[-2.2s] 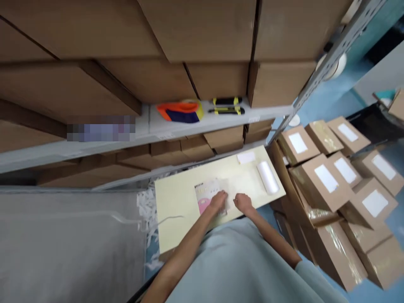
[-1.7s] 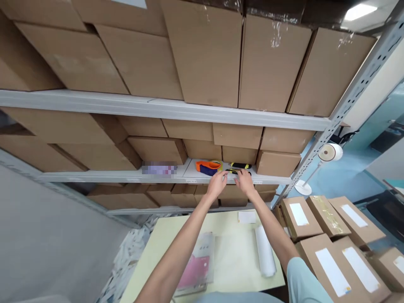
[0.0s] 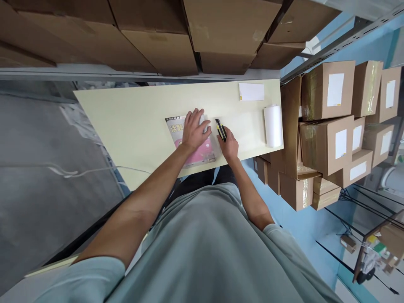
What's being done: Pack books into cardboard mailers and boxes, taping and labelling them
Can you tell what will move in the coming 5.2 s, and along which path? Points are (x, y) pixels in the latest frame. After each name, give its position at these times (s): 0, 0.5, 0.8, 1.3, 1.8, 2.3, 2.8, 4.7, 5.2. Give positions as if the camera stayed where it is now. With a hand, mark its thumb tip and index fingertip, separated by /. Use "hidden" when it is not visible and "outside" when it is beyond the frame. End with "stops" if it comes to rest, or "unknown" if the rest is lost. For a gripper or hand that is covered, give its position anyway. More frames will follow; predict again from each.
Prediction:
pink book in bubble wrap: (191, 140) (190, 140) (191, 141) (192, 140) (195, 144) (195, 151) (195, 151) (175, 146) (177, 146)
slim black and yellow utility knife: (222, 130) (218, 126) (220, 135) (228, 158) (239, 152) outside outside stops
left hand: (209, 126)/(211, 123) (210, 126)/(212, 118) (209, 127)/(212, 118) (208, 127)/(212, 119) (212, 123)/(214, 116) outside (188, 78)/(181, 59) (166, 138)/(162, 141) (167, 145)/(157, 139)
right hand: (218, 135)/(222, 127) (218, 133)/(215, 121) (223, 144)/(218, 129) (231, 167)/(226, 154) (242, 159)/(237, 148) outside outside (210, 138)/(215, 145) (195, 143)/(199, 135)

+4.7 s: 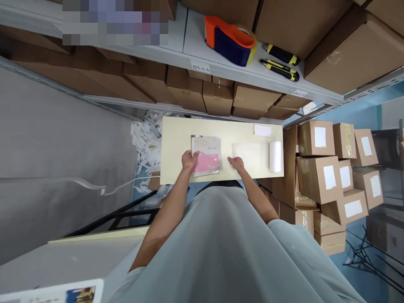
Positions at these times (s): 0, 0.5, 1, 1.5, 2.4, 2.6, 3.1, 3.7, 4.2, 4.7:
pink book in bubble wrap: (206, 156) (206, 156) (205, 155) (202, 156) (202, 156) (201, 154) (205, 155) (184, 135) (175, 142) (180, 136)
left hand: (198, 152)/(195, 153) (197, 156)/(192, 151) (196, 156)/(190, 151) (178, 127)/(166, 117) (138, 80)/(125, 61) (187, 137)/(183, 133) (201, 155)/(194, 157) (187, 147)/(180, 142) (161, 142)/(164, 145) unknown
right hand: (227, 156)/(229, 163) (216, 159)/(220, 154) (211, 159)/(212, 152) (211, 160)/(212, 154) (211, 159)/(212, 154) (214, 157)/(219, 152) (216, 155)/(219, 151) (188, 151)/(190, 143) (188, 147)/(186, 142) (187, 143)/(192, 140)

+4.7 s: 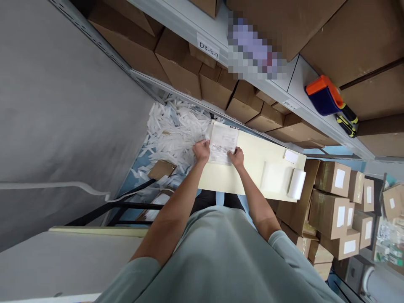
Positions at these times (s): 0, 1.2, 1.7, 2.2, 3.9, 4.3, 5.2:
long cardboard box with white label: hidden outside outside outside (303, 199) (311, 208) (359, 215)
right hand: (228, 152)/(232, 150) outside outside outside (311, 200)/(314, 190) (302, 206)/(303, 193) (340, 206)/(336, 210)

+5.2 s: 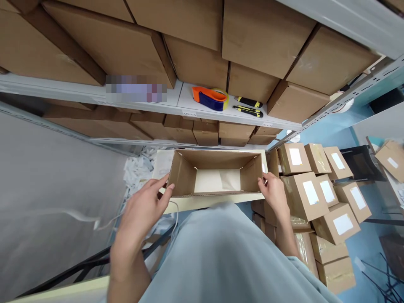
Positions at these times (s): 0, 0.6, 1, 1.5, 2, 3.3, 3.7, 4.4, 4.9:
long cardboard box with white label: (217, 173) (217, 176) (214, 179) (214, 176) (216, 174) (212, 176) (212, 177) (212, 178) (209, 181)
left hand: (170, 185)/(172, 177) (189, 193)/(192, 177) (201, 175)/(192, 162) (195, 177)/(191, 179) (194, 173)/(187, 163) (169, 176)/(158, 166) (163, 178)/(144, 168) (131, 186)/(117, 175) (97, 181)/(73, 176)
right hand: (260, 178)/(260, 184) (242, 169)/(242, 166) (239, 162)/(242, 172) (248, 167)/(251, 173) (243, 167)/(248, 170) (245, 167)/(250, 169) (245, 167)/(251, 169) (245, 167)/(253, 169) (245, 168)/(254, 170)

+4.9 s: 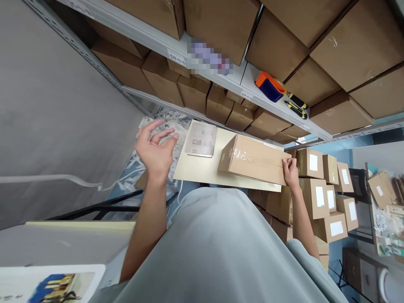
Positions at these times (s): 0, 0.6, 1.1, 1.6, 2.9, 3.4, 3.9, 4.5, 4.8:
orange and blue tape dispenser: (270, 87) (270, 87) (270, 87) (270, 87) (267, 84) (292, 105) (286, 136) (269, 165) (274, 167)
left hand: (179, 133)/(161, 122) (139, 109)/(120, 88) (141, 101)/(130, 93) (219, 131)/(216, 127) (266, 123)/(271, 116) (284, 131)/(280, 126) (274, 154)/(276, 149) (259, 175)/(266, 166) (256, 181)/(265, 178)
right hand: (284, 159)/(287, 163) (283, 159)/(288, 163) (283, 159)/(287, 164) (283, 159)/(287, 163) (269, 95)/(271, 86) (293, 119)/(290, 111) (283, 152)/(271, 144) (269, 174)/(267, 172) (272, 176)/(269, 175)

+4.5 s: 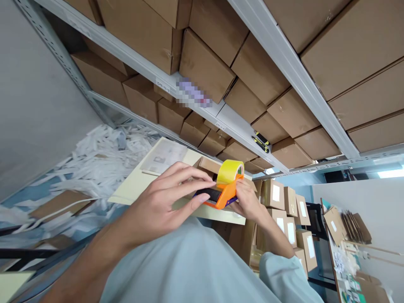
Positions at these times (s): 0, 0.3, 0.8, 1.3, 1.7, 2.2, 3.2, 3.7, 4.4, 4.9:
long cardboard box with white label: (213, 181) (213, 181) (213, 181) (213, 181) (213, 181) (213, 181) (217, 187) stops
orange and blue tape dispenser: (222, 188) (227, 191) (210, 204) (248, 187) (241, 179) (234, 180) (227, 182) (231, 182) (245, 186) (280, 208)
left hand: (203, 192)/(214, 186) (200, 198)/(211, 197) (190, 200)/(193, 205) (199, 173)/(192, 178) (203, 173)/(195, 176) (195, 169)/(188, 173) (192, 174)/(186, 165) (199, 180)/(196, 168) (213, 171)/(206, 157) (213, 173)/(202, 156)
right hand: (224, 198)/(223, 196) (226, 200)/(224, 200) (214, 222)/(221, 217) (254, 196)/(254, 199) (247, 186)/(249, 191) (239, 185)/(242, 191) (230, 187)/(235, 194) (232, 188)/(237, 194) (244, 192)/(246, 198) (283, 206)/(284, 209)

